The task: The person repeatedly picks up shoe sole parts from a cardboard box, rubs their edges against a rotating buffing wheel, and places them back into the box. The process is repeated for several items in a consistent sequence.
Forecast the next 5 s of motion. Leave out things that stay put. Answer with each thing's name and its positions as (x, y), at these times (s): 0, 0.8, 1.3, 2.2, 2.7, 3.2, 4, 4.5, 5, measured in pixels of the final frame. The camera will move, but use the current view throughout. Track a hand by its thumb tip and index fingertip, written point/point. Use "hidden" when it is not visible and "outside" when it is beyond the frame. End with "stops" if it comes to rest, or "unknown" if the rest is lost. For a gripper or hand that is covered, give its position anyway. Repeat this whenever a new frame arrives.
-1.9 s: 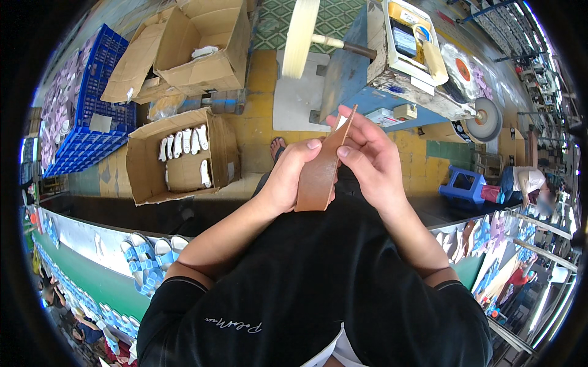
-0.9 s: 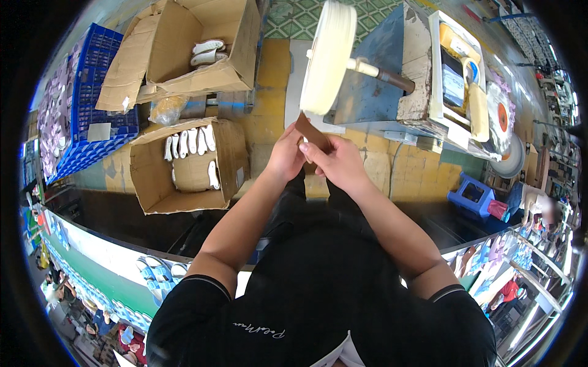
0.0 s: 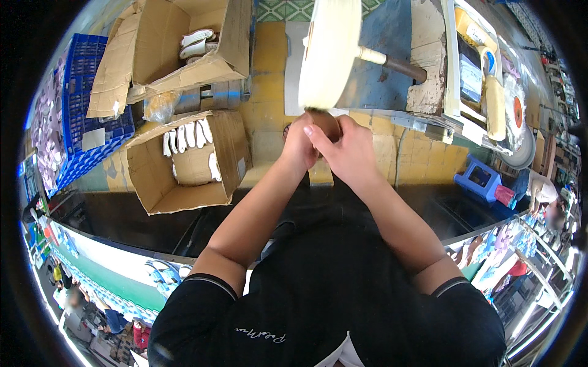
brown and white wedge sole: (323, 124) (320, 180) (328, 256) (330, 261) (318, 170) (311, 123) (306, 115) (309, 134) (306, 118)
left hand: (317, 114)/(326, 116) (316, 155)/(324, 132) (311, 251)/(336, 164) (306, 239)/(325, 182) (300, 143)/(308, 125) (297, 107)/(314, 107) (284, 91)/(293, 86) (286, 118)/(284, 100) (289, 100)/(282, 86)
right hand: (304, 130)/(333, 131) (309, 223)/(334, 179) (318, 289)/(349, 248) (324, 300)/(352, 257) (311, 216)/(325, 173) (297, 137)/(322, 133) (304, 135)/(307, 123) (320, 165)/(315, 140) (317, 131)/(311, 123)

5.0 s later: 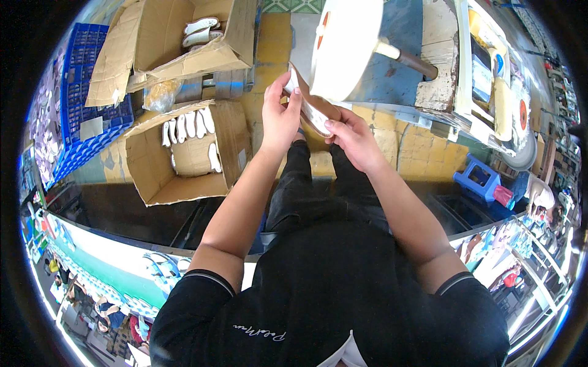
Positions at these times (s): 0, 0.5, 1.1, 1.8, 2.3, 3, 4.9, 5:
brown and white wedge sole: (314, 108) (318, 109) (322, 175) (344, 297) (348, 303) (335, 301) (338, 152) (334, 133)
left hand: (297, 90)/(291, 76) (303, 92)/(298, 79) (296, 159)/(286, 117) (328, 320)/(291, 271) (342, 326)/(301, 289) (358, 306)/(308, 303) (300, 132)/(303, 127) (301, 114)/(301, 110)
right hand: (326, 122)/(319, 114) (327, 121)/(323, 116) (341, 212)/(346, 165) (362, 293)/(381, 287) (360, 303)/(386, 288) (356, 297)/(372, 307) (361, 173)/(361, 141) (357, 150)/(357, 123)

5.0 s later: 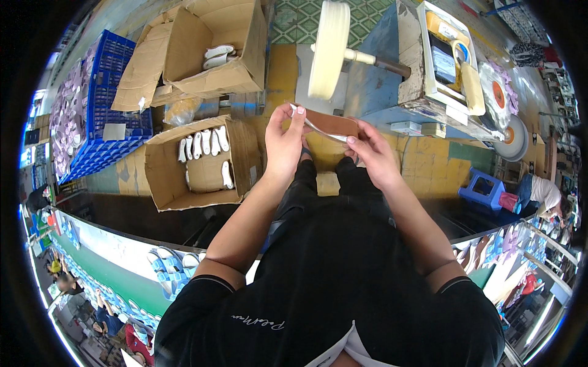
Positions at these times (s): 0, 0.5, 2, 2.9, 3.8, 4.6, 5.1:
brown and white wedge sole: (328, 125) (325, 105) (328, 152) (316, 107) (324, 162) (353, 226) (346, 221)
left hand: (300, 108)/(301, 108) (303, 94)/(301, 101) (306, 153)/(297, 133) (303, 107)/(300, 106) (287, 170)/(290, 165) (308, 201)/(308, 195) (301, 178)/(293, 148)
right hand: (348, 137)/(347, 119) (349, 112)/(342, 109) (357, 159)/(353, 125) (336, 113)/(332, 114) (359, 164)/(345, 119) (380, 223)/(392, 160) (352, 244)/(377, 182)

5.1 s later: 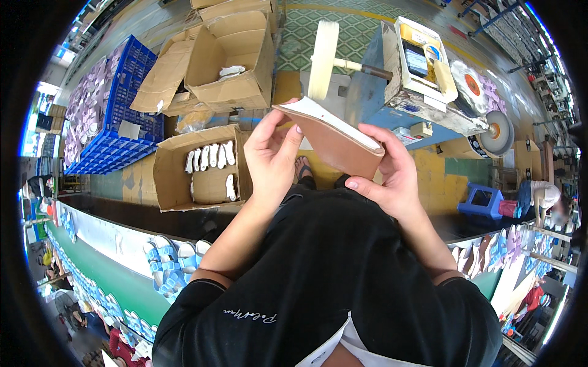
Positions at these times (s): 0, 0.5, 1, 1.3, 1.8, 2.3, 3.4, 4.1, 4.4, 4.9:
brown and white wedge sole: (334, 139) (334, 140) (327, 149) (364, 133) (428, 62) stops
brown and white wedge sole: hidden hidden hidden hidden hidden hidden (362, 150) (342, 148) (349, 157) (351, 161)
left hand: (299, 126)/(295, 102) (307, 128)/(297, 101) (259, 119)/(285, 118) (332, 148)/(321, 120) (330, 152)/(327, 135) (326, 151)/(328, 148) (361, 146)/(365, 122) (326, 144)/(343, 123) (332, 154)/(351, 130) (340, 166)/(353, 134)
right hand: (345, 186)/(361, 127) (340, 182)/(354, 130) (336, 188)/(347, 143) (381, 144)/(366, 139) (434, 79)/(411, 85) (420, 244)/(423, 241) (374, 159)/(360, 152) (363, 165)/(371, 141) (363, 175)/(374, 146) (368, 178)/(380, 154)

